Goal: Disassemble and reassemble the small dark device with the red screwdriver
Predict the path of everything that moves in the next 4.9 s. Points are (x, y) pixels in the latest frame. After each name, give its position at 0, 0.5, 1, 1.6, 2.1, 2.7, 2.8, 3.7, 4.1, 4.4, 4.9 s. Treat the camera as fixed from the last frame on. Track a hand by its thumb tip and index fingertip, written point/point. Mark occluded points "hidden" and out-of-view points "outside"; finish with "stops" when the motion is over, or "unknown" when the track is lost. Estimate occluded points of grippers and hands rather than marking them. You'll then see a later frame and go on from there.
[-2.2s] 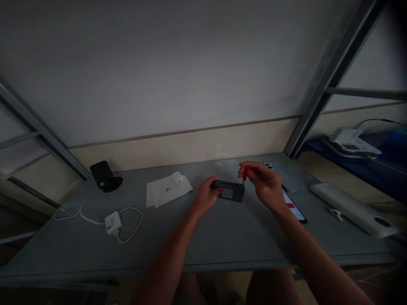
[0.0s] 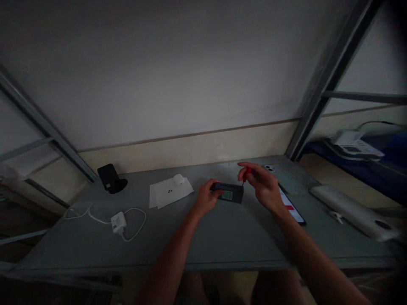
small red screwdriver: (245, 175) (254, 170) (240, 179) (238, 180) (239, 181) (237, 181) (237, 181) hidden hidden hidden hidden
dark device casing with red logo: (228, 192) (227, 192) (225, 191) (225, 189) (230, 189) (229, 189) (227, 189) (220, 193) (218, 196) (220, 198) (219, 202)
left hand: (222, 191)/(222, 187) (222, 191)/(221, 187) (220, 190)/(219, 185) (220, 189)/(220, 179) (231, 185)/(235, 186) (227, 182)/(227, 184) (224, 182)/(222, 184) (201, 203)/(200, 189) (211, 211)/(205, 188) (211, 208)/(209, 193) (216, 214)/(217, 197)
right hand: (246, 175)/(239, 168) (253, 170)/(249, 161) (233, 181)/(234, 185) (231, 190)/(229, 183) (231, 189)/(229, 183) (229, 188)/(227, 181) (230, 188)/(227, 181) (231, 196)/(227, 188) (229, 201)/(224, 185) (227, 207)/(220, 186) (224, 199)/(220, 183)

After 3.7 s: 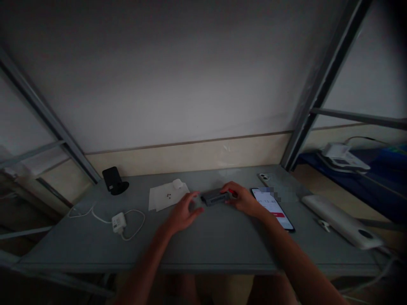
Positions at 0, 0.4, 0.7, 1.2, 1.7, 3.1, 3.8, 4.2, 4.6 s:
small red screwdriver: hidden hidden hidden hidden hidden (225, 185) (219, 186) (214, 188) (213, 188)
dark device casing with red logo: (215, 197) (213, 200) (215, 203) (214, 206) (212, 226) (204, 177) stops
dark device base plate: hidden hidden hidden hidden (216, 202) (214, 202) (212, 217) (216, 213) (217, 213)
green circuit board: hidden hidden hidden hidden (217, 202) (214, 201) (212, 216) (216, 212) (217, 212)
left hand: (198, 206)/(197, 193) (207, 215)/(202, 192) (207, 212)/(206, 198) (211, 218)/(213, 202) (202, 240)/(209, 222) (204, 206)/(218, 197) (205, 204)/(209, 200) stops
right hand: (226, 202)/(222, 193) (224, 206)/(220, 191) (222, 211)/(216, 191) (219, 203)/(216, 188) (227, 192)/(226, 191) (222, 179)/(217, 182) (218, 181)/(218, 188) (212, 187)/(211, 190) (211, 187)/(209, 189)

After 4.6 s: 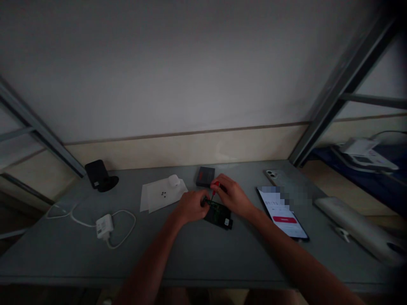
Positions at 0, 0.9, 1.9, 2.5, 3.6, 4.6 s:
dark device base plate: (218, 215) (216, 215) (216, 215) (216, 215) (208, 205) (208, 205)
green circuit board: (218, 214) (217, 214) (217, 214) (217, 214) (210, 204) (210, 204)
left hand: (205, 205)/(210, 202) (213, 198)/(213, 195) (215, 195)/(213, 195) (217, 196)/(213, 195) (202, 193)/(207, 195) (201, 193)/(207, 195)

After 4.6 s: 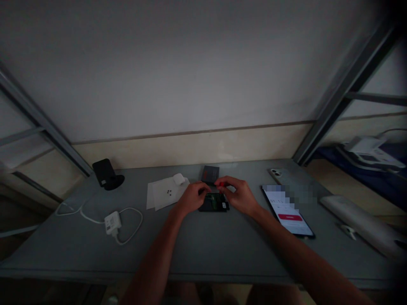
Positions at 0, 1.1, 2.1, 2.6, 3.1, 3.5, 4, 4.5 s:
left hand: (206, 192)/(212, 193) (220, 193)/(221, 189) (222, 193)/(221, 189) (224, 194)/(220, 191) (223, 195)/(221, 192) (222, 192)/(219, 191) (224, 194)/(221, 190) (220, 196)/(221, 195)

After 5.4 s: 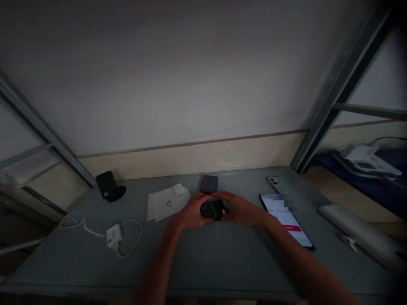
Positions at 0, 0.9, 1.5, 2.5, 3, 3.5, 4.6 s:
green circuit board: (213, 208) (217, 198) (211, 197) (211, 194) (219, 188) hidden (208, 197)
left hand: (214, 225)/(217, 201) (207, 197)/(208, 193) (199, 190)/(201, 194) (185, 192)/(186, 194) (186, 195)/(188, 197) (209, 192)/(214, 192) unknown
right hand: (222, 221)/(211, 196) (225, 208)/(216, 187) (217, 206)/(208, 190) (218, 204)/(214, 184) (225, 197)/(222, 178) (224, 206)/(204, 192) (217, 205)/(207, 190)

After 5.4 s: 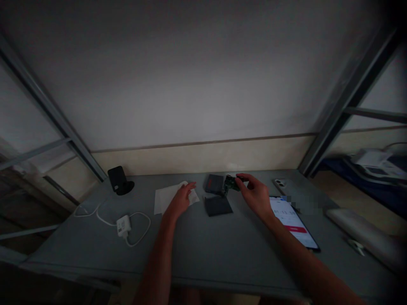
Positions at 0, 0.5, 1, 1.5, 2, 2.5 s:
green circuit board: (233, 183) (240, 194) (240, 195) (247, 189) stops
left hand: (188, 195)/(198, 183) (188, 189)/(193, 180) (188, 188)/(192, 185) (215, 207)/(223, 197) (220, 205)/(220, 190) (214, 197)/(214, 188)
right hand: (238, 179)/(238, 176) (246, 185)/(244, 184) (246, 185)/(243, 181) (233, 190)/(227, 185) (232, 193)/(225, 191) (232, 196)/(225, 194)

